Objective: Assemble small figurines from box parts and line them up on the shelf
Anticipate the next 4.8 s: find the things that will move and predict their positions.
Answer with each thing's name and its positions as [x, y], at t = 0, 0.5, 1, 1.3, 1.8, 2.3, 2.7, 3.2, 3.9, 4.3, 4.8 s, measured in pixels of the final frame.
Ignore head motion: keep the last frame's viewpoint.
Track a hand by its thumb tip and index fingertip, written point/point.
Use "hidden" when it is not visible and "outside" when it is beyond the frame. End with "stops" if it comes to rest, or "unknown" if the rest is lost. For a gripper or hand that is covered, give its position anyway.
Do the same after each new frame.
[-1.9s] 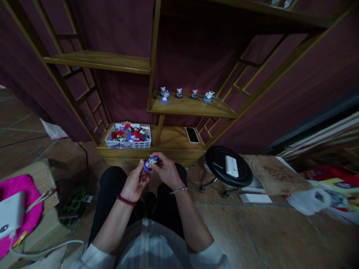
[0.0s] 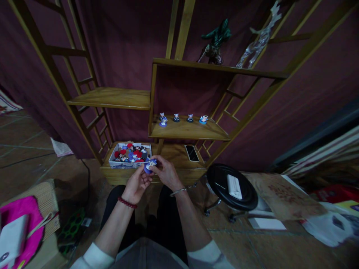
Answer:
purple and white figurine on a round purple base: [150, 166] [150, 167] [152, 162] [154, 162] [155, 160] [156, 161] [157, 160] [160, 160] [163, 157] [165, 157] [166, 157]
left hand: [145, 165]/[150, 167] [144, 166]/[150, 168] [147, 162]/[152, 164] [149, 162]/[153, 164] [151, 162]/[154, 161] [152, 162]/[155, 163] [152, 161]/[155, 161] [155, 161]/[159, 161] [159, 160]/[161, 158] [161, 160]/[161, 158] [162, 161]/[162, 158]
right hand: [151, 167]/[150, 161] [151, 168]/[149, 162] [152, 164]/[151, 157] [154, 163]/[153, 156] [157, 161]/[155, 154] [157, 162]/[155, 156] [158, 161]/[155, 153] [161, 161]/[159, 154] [164, 159]/[162, 152] [165, 158]/[163, 151] [167, 158]/[164, 151]

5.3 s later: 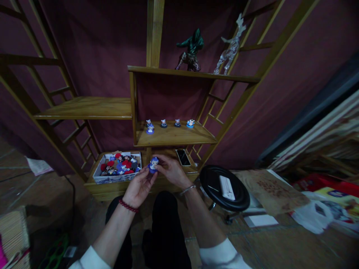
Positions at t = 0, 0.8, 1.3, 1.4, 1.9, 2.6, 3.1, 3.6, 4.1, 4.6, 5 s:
purple and white figurine on a round purple base: [153, 164] [158, 163] [161, 159] [162, 158] [166, 154] [171, 143] [170, 136] [166, 131] stops
left hand: [149, 170]/[149, 166] [155, 168]/[155, 163] [159, 164]/[159, 161] [159, 163]/[159, 160] [164, 158]/[164, 154] [169, 151]/[171, 146] [168, 148]/[169, 139] [164, 143]/[168, 135] [167, 139]/[168, 133] stops
right hand: [155, 167]/[152, 157] [159, 164]/[157, 155] [163, 161]/[160, 153] [163, 161]/[160, 152] [167, 155]/[165, 147] [171, 144]/[169, 137] [170, 137]/[169, 130] [167, 131]/[165, 125] stops

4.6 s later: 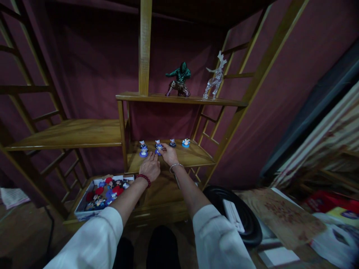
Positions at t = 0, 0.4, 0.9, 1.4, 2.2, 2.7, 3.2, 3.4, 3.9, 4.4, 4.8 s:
right hand: [159, 151]/[158, 144] [159, 151]/[157, 144] [159, 151]/[158, 144] [159, 151]/[158, 144] [160, 152]/[160, 148] [159, 152]/[160, 148] [166, 152]/[162, 147] [164, 152]/[161, 147] [163, 152]/[159, 148] [165, 153]/[160, 148] [166, 156]/[160, 149]

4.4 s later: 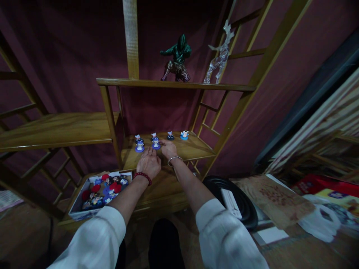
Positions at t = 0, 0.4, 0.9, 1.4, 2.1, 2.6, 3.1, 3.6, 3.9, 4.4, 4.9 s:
right hand: [162, 146]/[157, 142] [164, 149]/[157, 143] [162, 149]/[157, 144] [155, 146]/[156, 141] [155, 145]/[157, 142] [159, 146]/[157, 140] [162, 147]/[159, 142] stops

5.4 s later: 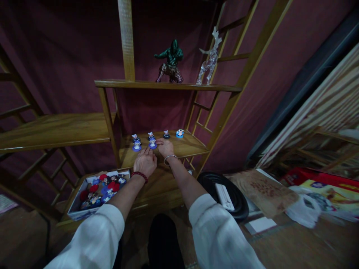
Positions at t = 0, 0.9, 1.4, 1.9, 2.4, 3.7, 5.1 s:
left hand: [154, 155]/[154, 151] [154, 155]/[154, 151] [154, 155]/[154, 150] [154, 155]/[154, 151] [154, 157]/[155, 152] [147, 185]/[150, 171] [114, 207]/[117, 201]
right hand: [160, 146]/[155, 142] [161, 146]/[155, 142] [160, 146]/[155, 142] [160, 146]/[155, 143] [165, 148]/[161, 141] [154, 173]/[151, 161] [116, 211]/[115, 199]

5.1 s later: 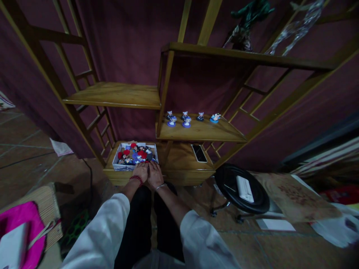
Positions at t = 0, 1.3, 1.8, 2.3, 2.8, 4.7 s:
right hand: [149, 172]/[147, 163] [148, 159]/[144, 160] [147, 161]/[144, 160] [146, 161]/[143, 159] [147, 161]/[144, 157] [149, 158]/[149, 153]

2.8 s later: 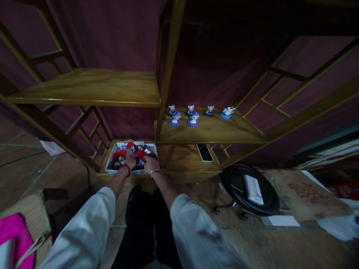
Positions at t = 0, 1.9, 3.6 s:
right hand: [146, 164]/[142, 159] [148, 160]/[148, 154] [145, 154]/[143, 153]

